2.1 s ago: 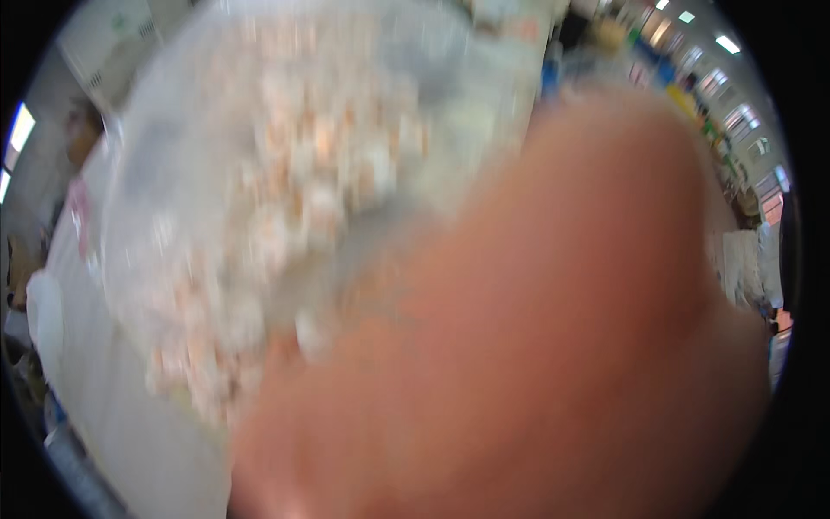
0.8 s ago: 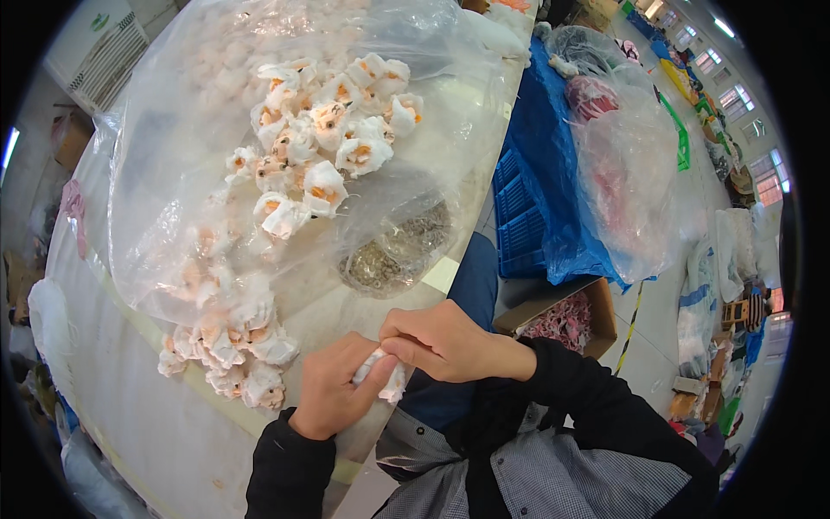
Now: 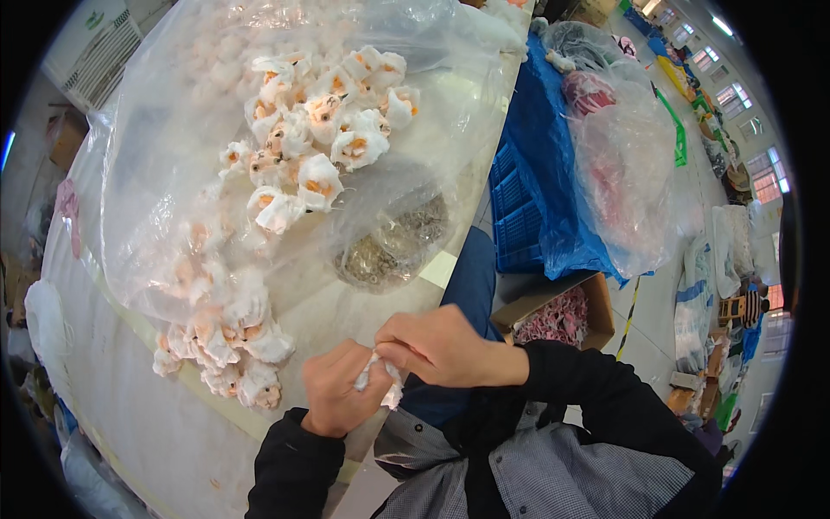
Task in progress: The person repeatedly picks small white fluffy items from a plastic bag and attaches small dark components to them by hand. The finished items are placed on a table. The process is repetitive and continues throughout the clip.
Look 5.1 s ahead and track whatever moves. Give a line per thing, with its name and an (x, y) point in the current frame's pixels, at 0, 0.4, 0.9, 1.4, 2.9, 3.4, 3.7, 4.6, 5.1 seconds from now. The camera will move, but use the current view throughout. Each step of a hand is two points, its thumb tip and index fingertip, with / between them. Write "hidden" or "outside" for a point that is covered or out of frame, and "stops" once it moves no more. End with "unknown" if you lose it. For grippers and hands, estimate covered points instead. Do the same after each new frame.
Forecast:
small white and peach plush piece: (381, 378) (355, 355) (360, 353) (361, 348) (365, 346) (370, 355) (372, 359) (375, 363) (352, 314)
left hand: (375, 361)/(369, 367) (346, 339)/(347, 347) (351, 335)/(351, 345) (355, 332)/(354, 339) (361, 330)/(359, 336) (364, 336)/(365, 337) (368, 340)/(370, 338) (369, 345)/(368, 341) (354, 337)/(346, 304)
right hand: (384, 343)/(387, 336) (372, 268)/(367, 260) (373, 266)/(371, 255) (361, 268)/(360, 257) (371, 251)/(366, 241) (373, 316)/(361, 319) (375, 325)/(367, 323) (375, 340)/(380, 332) (383, 325)/(380, 313)

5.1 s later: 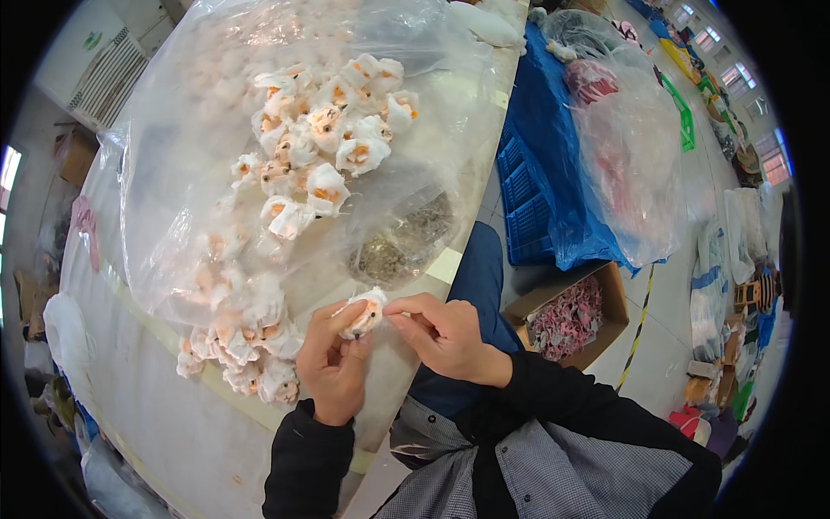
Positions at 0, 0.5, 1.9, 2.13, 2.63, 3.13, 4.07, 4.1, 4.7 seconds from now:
small white and peach plush piece: (363, 313) (359, 316) (378, 353) (380, 354) (360, 348) (358, 348) (359, 349) (359, 349) (367, 352)
left hand: (365, 334)/(357, 304) (366, 333)/(356, 311) (394, 348)/(390, 334) (395, 346)/(390, 339) (364, 337)/(363, 344) (357, 334)/(364, 343) (362, 337)/(367, 340) (362, 337)/(367, 340) (374, 340)/(373, 339)
right hand: (392, 322)/(390, 312) (382, 330)/(381, 314) (383, 332)/(393, 329) (384, 332)/(396, 329) (386, 261)/(392, 255) (382, 262)/(382, 247) (373, 324)/(365, 325) (372, 326)/(365, 327) (383, 338)/(383, 333)

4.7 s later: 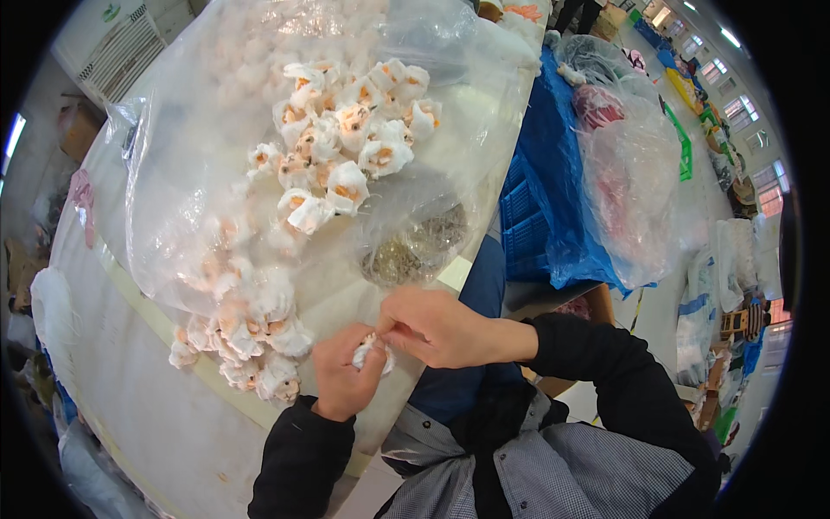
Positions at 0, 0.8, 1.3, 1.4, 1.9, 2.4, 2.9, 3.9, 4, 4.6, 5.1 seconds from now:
small white and peach plush piece: (372, 353) (265, 180) stops
small white and peach plush piece: (183, 350) (182, 352) (182, 353) (181, 352) (379, 307) (399, 290) (377, 294) (360, 284) (359, 287) (389, 331) (389, 335)
left hand: (380, 341)/(378, 340) (134, 273)/(118, 257) (189, 356)/(172, 341) (190, 356)/(177, 344) (366, 336)/(357, 307) (396, 313)/(376, 269) (379, 315)/(358, 271) (373, 302)/(351, 268) (372, 302)/(354, 274) (407, 327)/(400, 322) (399, 328)/(394, 325)
right hand: (391, 339)/(391, 334) (383, 316)/(383, 316) (391, 311)/(388, 314) (390, 312)/(389, 315) (396, 311)/(381, 275) (419, 299)/(421, 289) (394, 301)/(404, 296) (381, 297)/(383, 285) (383, 300)/(386, 289) (409, 315)/(412, 311) (409, 314)/(413, 308)

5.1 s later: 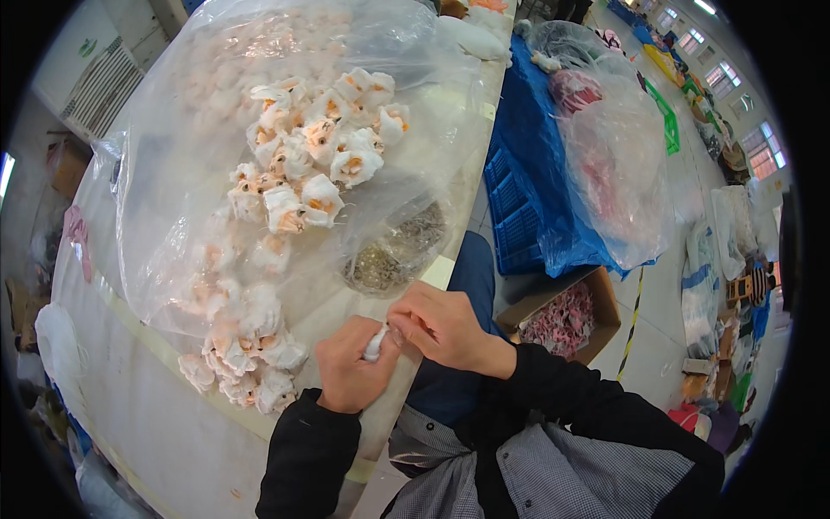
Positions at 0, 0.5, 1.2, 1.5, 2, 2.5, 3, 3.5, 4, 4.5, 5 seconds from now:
small white and peach plush piece: (377, 341) (352, 333) (361, 333) (359, 334) (363, 338) (362, 336) (368, 310) (376, 303) (364, 309) (369, 320) (370, 346)
left hand: (387, 333)/(381, 331) (354, 325)/(349, 327) (365, 321)/(358, 319) (367, 324)/(361, 318) (370, 333)/(369, 320) (373, 328)/(372, 315) (369, 327)/(365, 312) (382, 327)/(362, 309) (373, 330)/(356, 309) (381, 328)/(372, 305) (375, 339)/(375, 341)
right hand: (394, 318)/(397, 312) (363, 275)/(364, 267) (370, 314)/(367, 313) (374, 320)/(377, 313) (379, 327)/(385, 321) (377, 327)/(383, 320) (416, 310)/(415, 304) (397, 327)/(399, 310) (389, 330)/(391, 312) (385, 326)/(384, 317) (391, 336)/(393, 331)

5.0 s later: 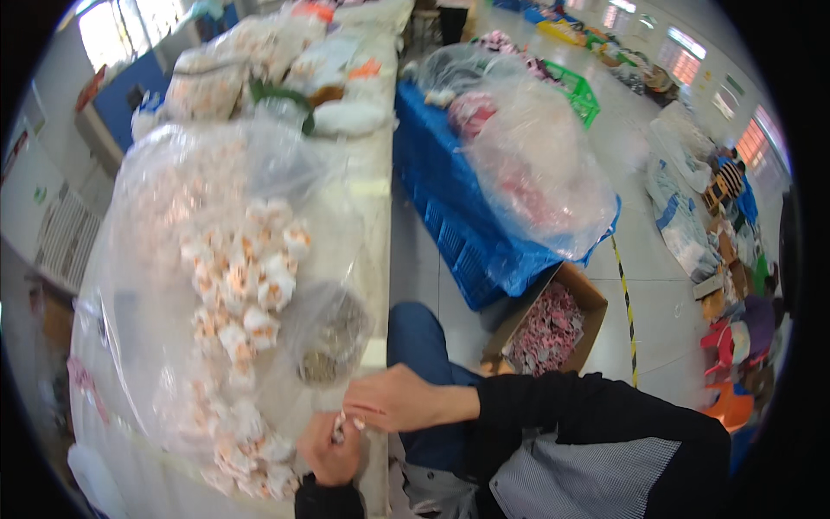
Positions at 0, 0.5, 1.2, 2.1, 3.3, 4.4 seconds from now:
small white and peach plush piece: (344, 426) (355, 424) (327, 420) (330, 417) (336, 418) (340, 416)
left hand: (348, 419)/(348, 420) (360, 417)/(361, 413) (325, 413)/(332, 416) (327, 412)/(334, 413) (331, 413)/(336, 414) (336, 410)/(340, 411)
right hand: (355, 414)/(356, 409) (366, 413)/(366, 407) (343, 368)/(341, 361) (363, 350)/(360, 343) (352, 349)/(351, 343) (342, 354)/(337, 349)

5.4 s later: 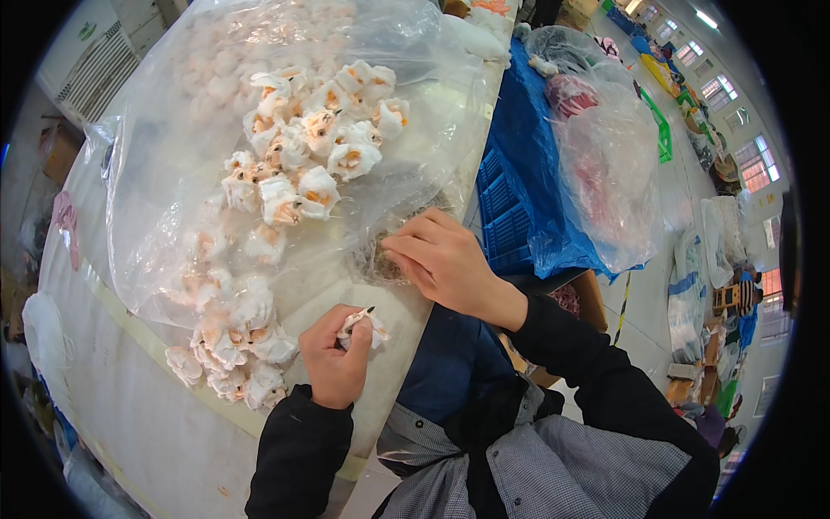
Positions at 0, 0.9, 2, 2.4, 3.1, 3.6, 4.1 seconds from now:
small white and peach plush piece: (183, 365) (183, 365) (183, 365) (183, 365) (183, 365) (209, 369) (407, 343)
left hand: (363, 320)/(365, 321) (369, 331)/(370, 326) (341, 315)/(333, 308) (241, 200)/(232, 168) (207, 401)/(178, 381) (193, 371)/(187, 365) (404, 331)/(410, 309)
right hand: (394, 260)/(391, 251) (386, 322)/(385, 316) (392, 303)/(385, 292) (402, 313)/(393, 302) (332, 345)/(323, 335) (353, 356)/(341, 342) (430, 328)/(425, 322)

